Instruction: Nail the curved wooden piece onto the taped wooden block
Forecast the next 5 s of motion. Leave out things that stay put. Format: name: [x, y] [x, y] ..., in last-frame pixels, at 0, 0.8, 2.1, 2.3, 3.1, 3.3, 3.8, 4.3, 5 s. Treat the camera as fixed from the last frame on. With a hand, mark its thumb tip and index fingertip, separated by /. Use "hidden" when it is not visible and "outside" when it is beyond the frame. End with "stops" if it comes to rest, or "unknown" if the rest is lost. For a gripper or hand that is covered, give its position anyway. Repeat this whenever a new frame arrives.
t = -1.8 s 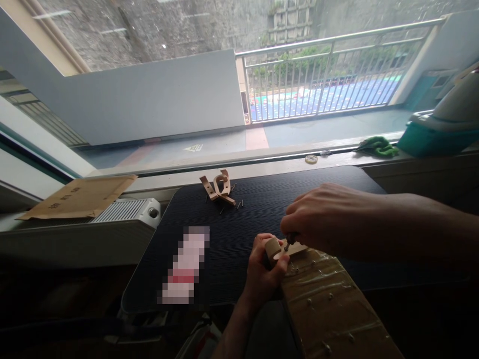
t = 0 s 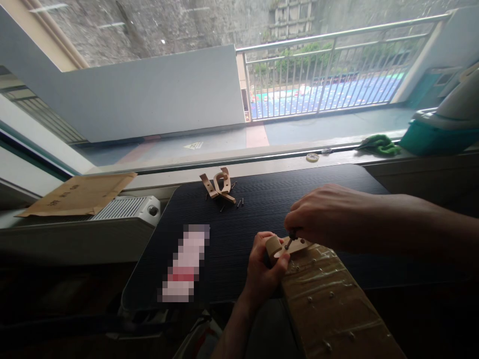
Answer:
right hand: [308, 229]/[311, 240] [308, 227]/[309, 237] [309, 235]/[312, 243] [313, 233]/[313, 245] [308, 234]/[310, 244] [302, 229]/[308, 237] [310, 234]/[309, 242] [297, 231]/[311, 236] [296, 230]/[309, 237]

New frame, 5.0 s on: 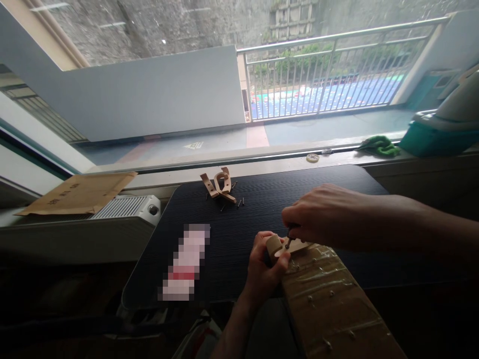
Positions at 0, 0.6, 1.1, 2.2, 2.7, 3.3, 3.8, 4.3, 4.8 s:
right hand: [297, 229]/[309, 236] [310, 235]/[311, 245] [300, 233]/[306, 236] [307, 229]/[310, 239] [299, 232]/[313, 237] [297, 228]/[310, 234] [315, 233]/[314, 244] [302, 232]/[313, 236] [310, 230]/[313, 243]

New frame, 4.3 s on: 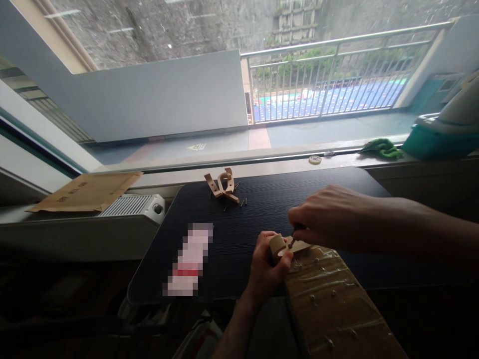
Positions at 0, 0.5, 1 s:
left hand: [288, 254]/[287, 243] [287, 254]/[287, 243] [274, 259]/[269, 229]

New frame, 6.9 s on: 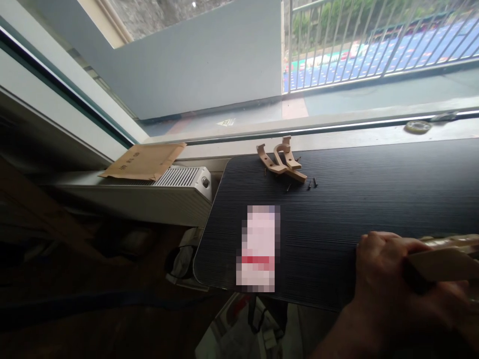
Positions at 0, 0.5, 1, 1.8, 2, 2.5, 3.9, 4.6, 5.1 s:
curved wooden piece: [445, 265] [434, 259] [425, 257] [411, 252] [413, 255] [411, 253] [403, 251] [410, 255] [406, 253]
left hand: [467, 289]/[439, 254] [453, 280]/[435, 258] [451, 277]/[428, 259] [440, 269]/[418, 249] [439, 271]/[419, 249] [432, 270]/[419, 250] [428, 266]/[408, 250] [436, 268]/[415, 251] [432, 267]/[410, 249]

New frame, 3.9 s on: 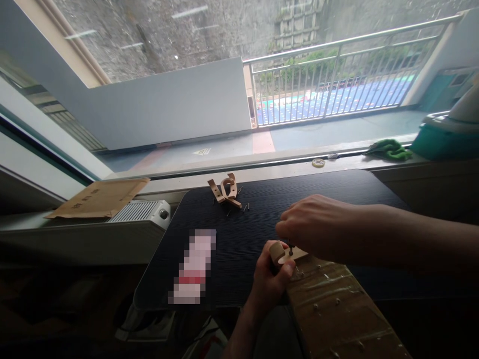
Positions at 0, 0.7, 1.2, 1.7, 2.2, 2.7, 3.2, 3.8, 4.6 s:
right hand: [305, 243]/[303, 247] [306, 242]/[304, 248] [291, 234]/[300, 240] [304, 244]/[307, 249] [290, 234]/[299, 234] [299, 239]/[305, 244] [309, 242]/[312, 248] [287, 229]/[297, 229] [289, 230]/[306, 237]

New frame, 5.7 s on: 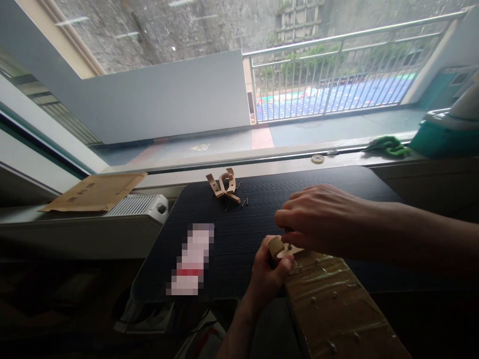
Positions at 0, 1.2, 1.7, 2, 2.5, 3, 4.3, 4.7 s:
dark-handled screwdriver: [290, 235] [284, 221] [281, 217] [282, 223] [284, 219] [283, 225] [286, 221] [283, 225]
curved wooden piece: [281, 249] [274, 229] [273, 229] [274, 229] [274, 229] [275, 233] stops
left hand: [289, 256]/[286, 251] [282, 236]/[279, 228] [281, 235]/[278, 227] [282, 236]/[278, 233] [282, 235]/[278, 226] [282, 239]/[280, 237] [282, 238]/[279, 229] [283, 239]/[280, 234]
right hand: [289, 233]/[300, 234] [294, 216]/[294, 222] [282, 212]/[286, 214] [288, 215]/[290, 222] [289, 211]/[293, 217] [289, 220]/[290, 226] [290, 213]/[293, 218] [293, 217]/[293, 223]

